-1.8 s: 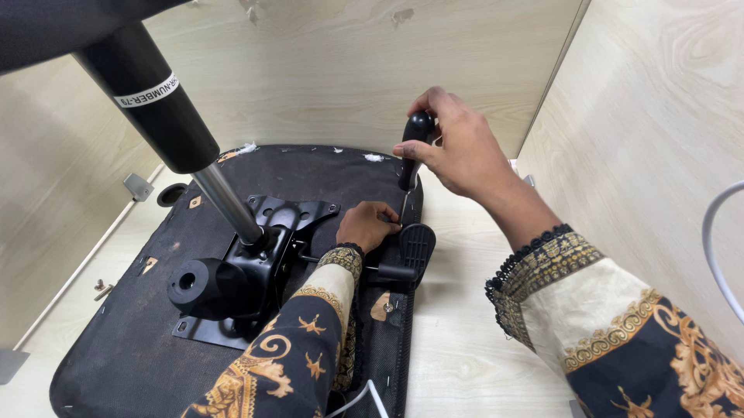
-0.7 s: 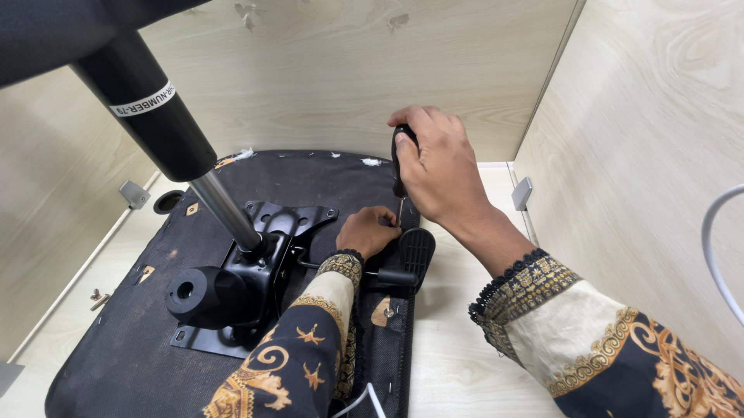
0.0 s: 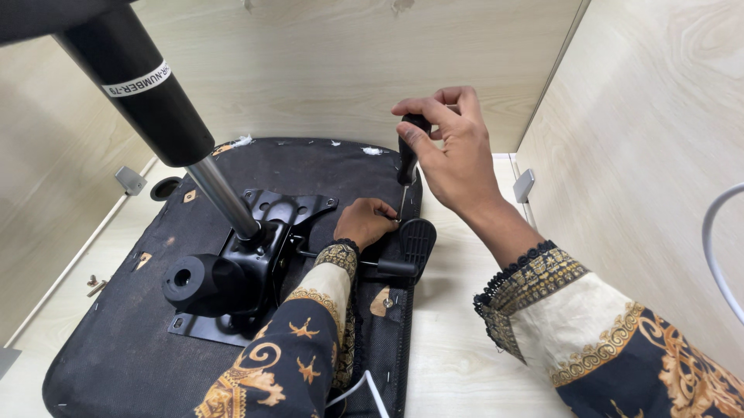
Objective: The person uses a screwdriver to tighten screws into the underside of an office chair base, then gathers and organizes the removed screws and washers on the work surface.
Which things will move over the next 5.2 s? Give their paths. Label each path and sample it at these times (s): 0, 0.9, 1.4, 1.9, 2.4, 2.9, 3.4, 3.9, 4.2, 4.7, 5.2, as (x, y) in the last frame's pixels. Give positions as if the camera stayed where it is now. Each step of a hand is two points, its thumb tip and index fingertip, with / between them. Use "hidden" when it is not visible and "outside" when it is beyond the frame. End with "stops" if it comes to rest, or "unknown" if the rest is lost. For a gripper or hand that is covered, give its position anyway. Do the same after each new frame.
right hand: (405, 127)/(398, 110) (404, 127)/(419, 113) (405, 119)/(419, 101) (413, 119)/(412, 104) (385, 131)/(390, 109) (388, 140)/(386, 116) (398, 124)/(384, 94) (398, 121)/(396, 108) (403, 116)/(401, 97) (398, 121)/(403, 101) (401, 126)/(392, 113)

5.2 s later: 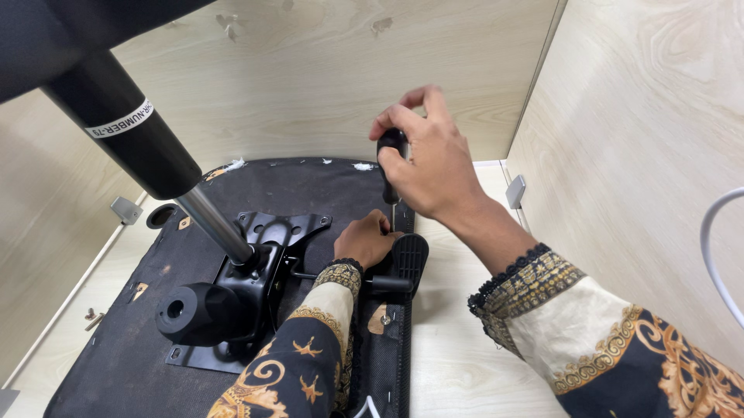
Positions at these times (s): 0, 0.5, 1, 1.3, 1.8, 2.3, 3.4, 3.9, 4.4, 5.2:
right hand: (390, 149)/(380, 136) (387, 139)/(392, 115) (401, 131)/(395, 115) (384, 137)/(392, 121) (385, 139)/(389, 125) (394, 135)/(388, 116) (397, 135)/(389, 123) (405, 131)/(403, 120) (399, 156)/(380, 128) (390, 144)/(370, 131)

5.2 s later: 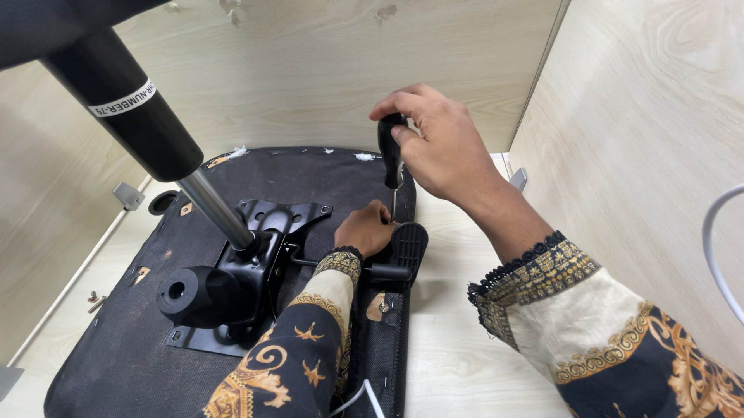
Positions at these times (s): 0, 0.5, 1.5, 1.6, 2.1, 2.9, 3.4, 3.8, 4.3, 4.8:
right hand: (392, 130)/(372, 116) (407, 130)/(400, 107) (403, 121)/(402, 104) (396, 121)/(395, 104) (395, 126)/(396, 121) (393, 122)/(399, 104) (399, 115)/(402, 100) (397, 116)/(402, 104) (396, 128)/(404, 123) (396, 124)/(396, 103)

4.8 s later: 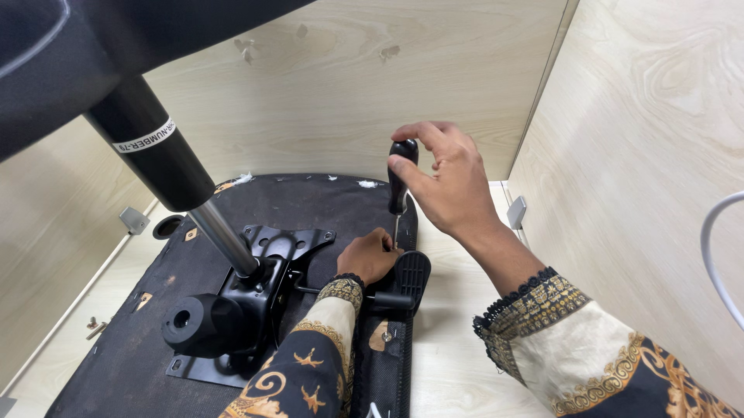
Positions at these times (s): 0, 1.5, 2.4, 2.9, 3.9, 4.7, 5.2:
black-handled screwdriver: (398, 193) (398, 196) (409, 189) (445, 197) (427, 270) stops
left hand: (403, 252)/(389, 252) (403, 253)/(388, 251) (402, 253)/(387, 249) (399, 252)/(375, 237) (398, 248)/(394, 243) (406, 251)/(384, 245) (406, 248)/(384, 246)
right hand: (398, 160)/(398, 141) (402, 155)/(386, 143) (396, 176)/(408, 146) (457, 182)/(488, 165) (424, 297)/(425, 290) (419, 297)/(421, 293) (416, 295)/(419, 291)

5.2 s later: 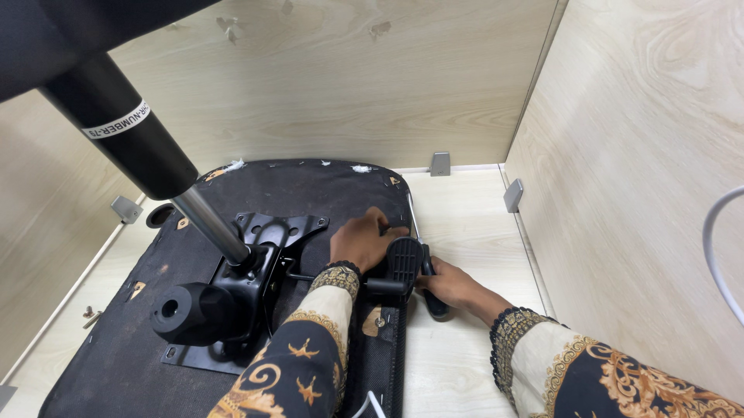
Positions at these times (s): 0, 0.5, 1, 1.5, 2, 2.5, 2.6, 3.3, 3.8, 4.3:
right hand: (413, 278)/(417, 274) (413, 278)/(418, 274) (414, 279)/(419, 275) (416, 280)/(419, 277) (416, 279)/(420, 275) (421, 283)/(428, 281) (421, 284)/(430, 281) (417, 293)/(424, 285) stops

